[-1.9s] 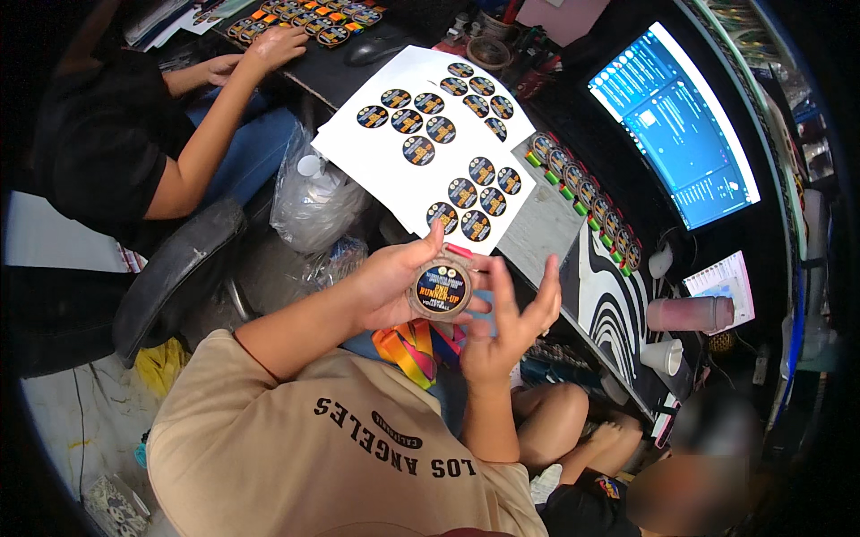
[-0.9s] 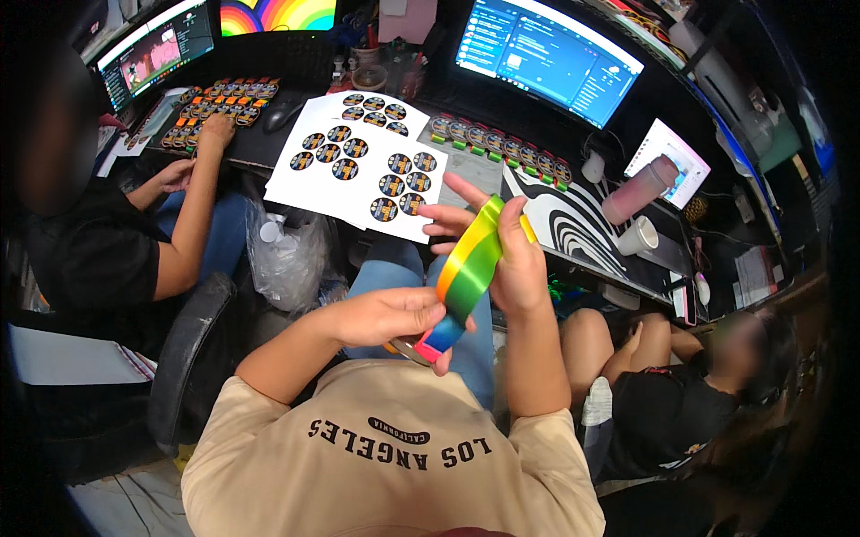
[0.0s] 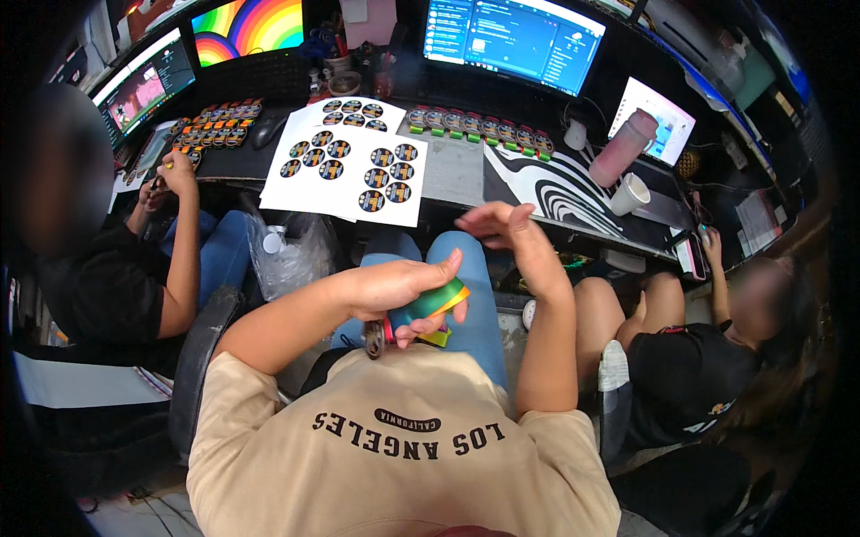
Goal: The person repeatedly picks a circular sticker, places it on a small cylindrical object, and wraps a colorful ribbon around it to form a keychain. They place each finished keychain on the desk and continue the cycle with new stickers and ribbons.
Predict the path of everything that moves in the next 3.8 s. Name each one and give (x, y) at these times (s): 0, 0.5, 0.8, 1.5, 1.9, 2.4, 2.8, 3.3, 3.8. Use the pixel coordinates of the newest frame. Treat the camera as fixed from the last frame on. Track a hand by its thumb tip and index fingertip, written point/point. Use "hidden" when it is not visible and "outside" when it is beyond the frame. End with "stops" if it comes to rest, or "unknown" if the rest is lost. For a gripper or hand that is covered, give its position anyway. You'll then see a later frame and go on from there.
round medal with rainbow ribbon: (427, 302) (423, 297) (444, 289) (450, 283) (437, 284) (468, 286) (469, 265) (465, 262) (462, 258)
left hand: (461, 249)/(456, 318) (449, 266)/(433, 306) (439, 277)/(424, 301) (414, 293)/(403, 326) (384, 306)/(376, 338) (489, 245)/(508, 269) (481, 232)/(505, 262) (467, 238)/(499, 273) (460, 237)/(485, 271)
right hand: (530, 200)/(471, 234) (451, 277)/(441, 259) (461, 301)/(457, 265) (507, 259)/(498, 240) (521, 241)/(513, 221) (520, 223)/(531, 223) (516, 244)/(532, 241) (527, 238)/(530, 230) (530, 234)/(531, 235)

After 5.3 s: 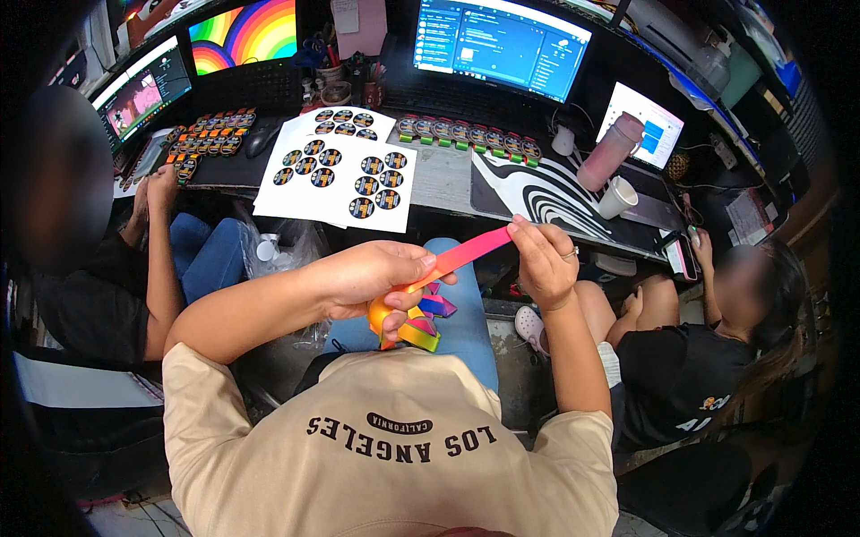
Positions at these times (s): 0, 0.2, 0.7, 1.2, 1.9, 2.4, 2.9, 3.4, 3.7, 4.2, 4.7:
round medal with rainbow ribbon: (443, 263) (447, 255) (445, 242) (434, 262) (426, 257) (424, 263) (419, 268) (441, 242) (454, 268) (470, 288) (457, 285)
left hand: (436, 253)/(446, 288) (452, 250)/(457, 279) (451, 218)/(467, 177) (457, 232)/(459, 181) (451, 203)/(465, 175) (455, 194)/(444, 164) (460, 179)/(448, 153) (420, 164)/(443, 164) (423, 233)/(467, 209) (427, 261)/(463, 286) (454, 290)/(469, 243)
right hand: (522, 240)/(515, 228) (527, 228)/(523, 218) (454, 264)/(443, 254) (426, 295)/(418, 288) (423, 297)/(415, 290) (425, 310)/(415, 302) (407, 320)/(410, 308) (432, 297)/(438, 294) (444, 301)/(430, 307) (497, 274)/(505, 277) (495, 274)/(489, 239)

